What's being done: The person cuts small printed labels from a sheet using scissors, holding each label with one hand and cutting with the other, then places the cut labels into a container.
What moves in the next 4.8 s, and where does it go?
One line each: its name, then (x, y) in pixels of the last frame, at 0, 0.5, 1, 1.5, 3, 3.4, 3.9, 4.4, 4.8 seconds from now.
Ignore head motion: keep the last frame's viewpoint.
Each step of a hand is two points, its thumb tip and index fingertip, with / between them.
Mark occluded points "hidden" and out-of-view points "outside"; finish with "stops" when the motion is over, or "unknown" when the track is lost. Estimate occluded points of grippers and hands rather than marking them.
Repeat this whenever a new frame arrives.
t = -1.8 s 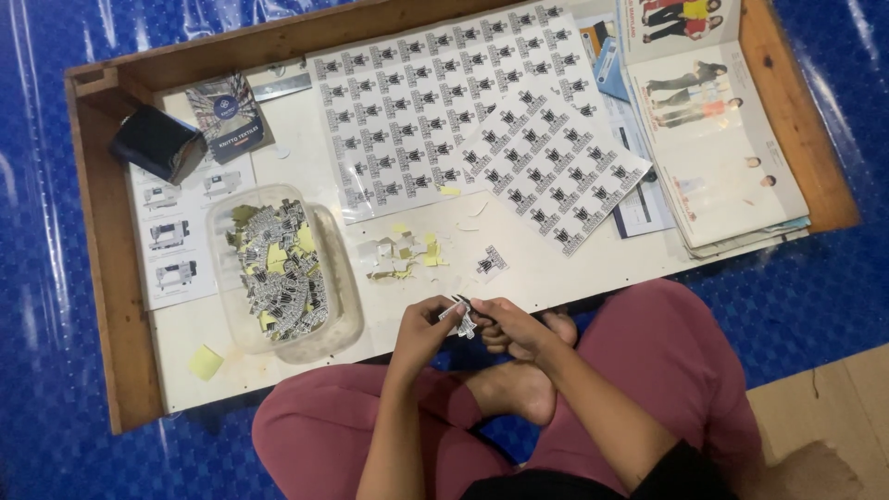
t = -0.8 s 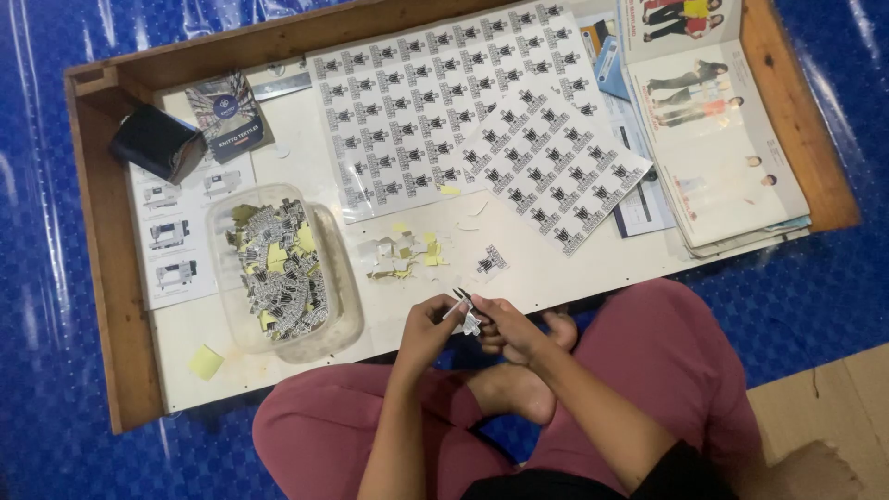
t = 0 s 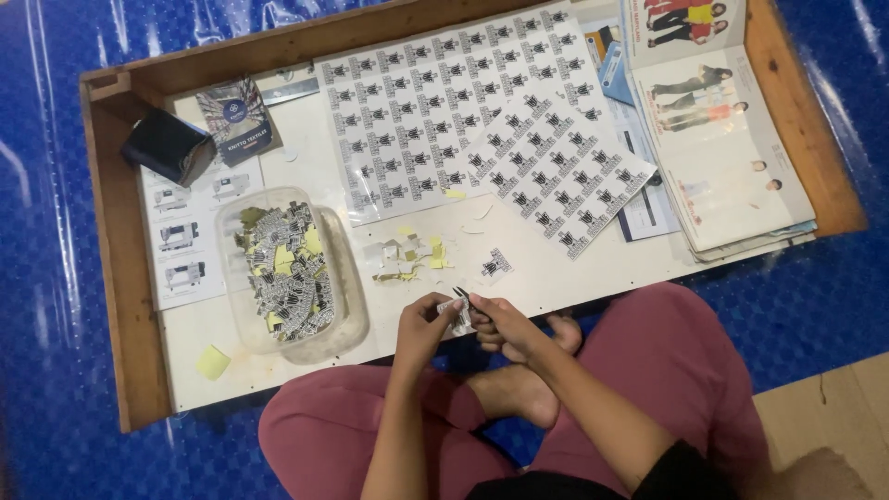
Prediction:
small black thread snips: (468, 300) (470, 293) (447, 295) (463, 294) stops
small printed label: (456, 312) (451, 297) (428, 297) (431, 296) (448, 299) stops
left hand: (461, 302)/(460, 309) (460, 298)/(456, 305) (440, 294)/(441, 303) (443, 294)/(443, 303) (462, 298)/(461, 306) (461, 299)/(458, 306) (460, 302)/(457, 310) (461, 306)/(459, 313) (460, 300)/(453, 301)
right hand: (468, 293)/(486, 319) (472, 289)/(481, 319) (450, 288)/(460, 317) (462, 288)/(480, 313) stops

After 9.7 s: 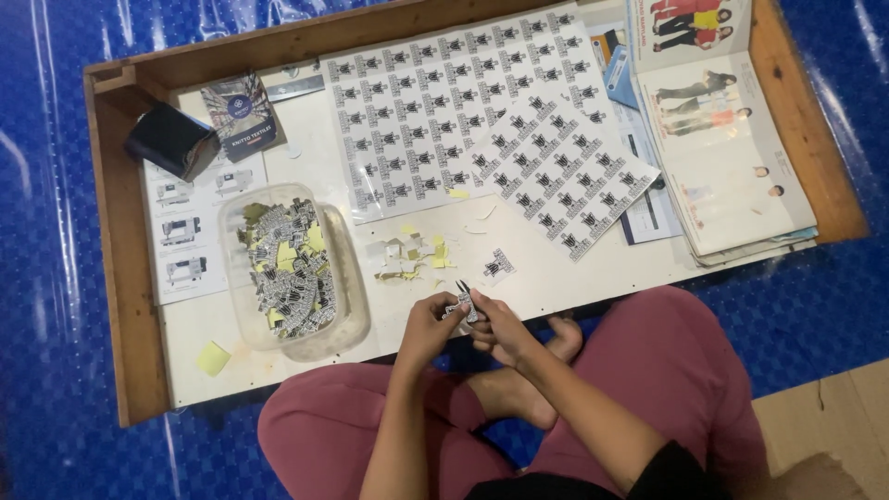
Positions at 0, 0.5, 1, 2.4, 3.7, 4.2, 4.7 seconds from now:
small black thread snips: (468, 294) (472, 291) (490, 271) (429, 267) (566, 261) (531, 274) (531, 275)
small printed label: (463, 310) (462, 308) (464, 299) (336, 287) hidden hidden hidden
small printed label: (496, 265) (496, 265) (496, 265) (496, 265) (496, 265) (492, 263) (470, 312)
left hand: (466, 310)/(463, 311) (465, 304)/(461, 306) (462, 302)/(460, 302) (344, 297)/(313, 280) (494, 273)/(474, 266) (488, 269)/(472, 258) (474, 311)/(459, 320)
right hand: (470, 288)/(484, 316) (474, 283)/(484, 313) (472, 286)/(476, 284) (416, 274)/(412, 277) (564, 259)/(548, 268) (525, 271)/(518, 276) (510, 280)/(512, 279)

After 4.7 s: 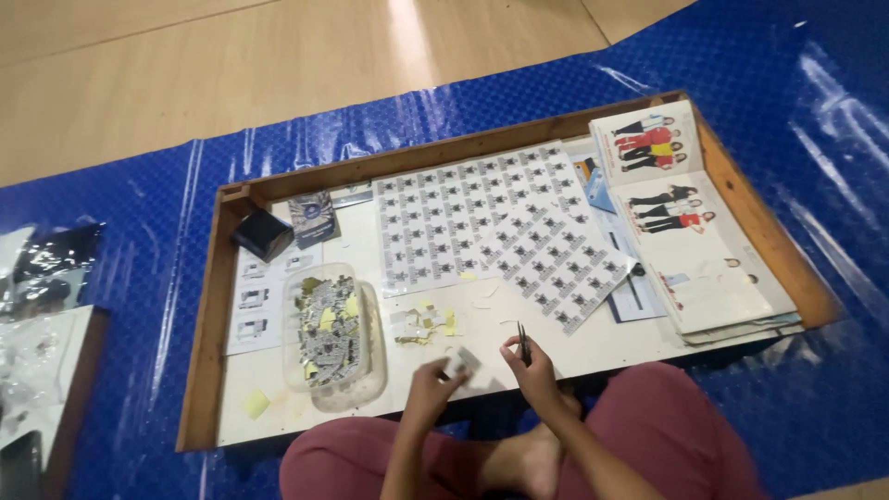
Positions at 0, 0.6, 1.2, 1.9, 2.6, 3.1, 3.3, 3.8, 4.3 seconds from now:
small black thread snips: (524, 346) (490, 354) (505, 345) (507, 345) (508, 339) (497, 354) (501, 351) stops
small printed label: (461, 365) (465, 360) (475, 344) (471, 344) (463, 343) (459, 356) (462, 354) (476, 360) (466, 347)
left hand: (470, 371)/(457, 380) (452, 355)/(454, 353) (465, 353)/(464, 356) (462, 351)/(463, 350) (456, 350)/(454, 351) (474, 357)/(471, 363) (471, 355)/(467, 363) (470, 356)/(469, 359) (476, 350)/(473, 359)
right hand: (506, 350)/(508, 349) (475, 361)/(483, 364) (485, 348)/(496, 356) (484, 351)/(490, 349) (500, 341)/(489, 348) (477, 363)/(482, 362) (480, 359)/(484, 360) (485, 353)/(489, 357) (491, 349)/(490, 360)

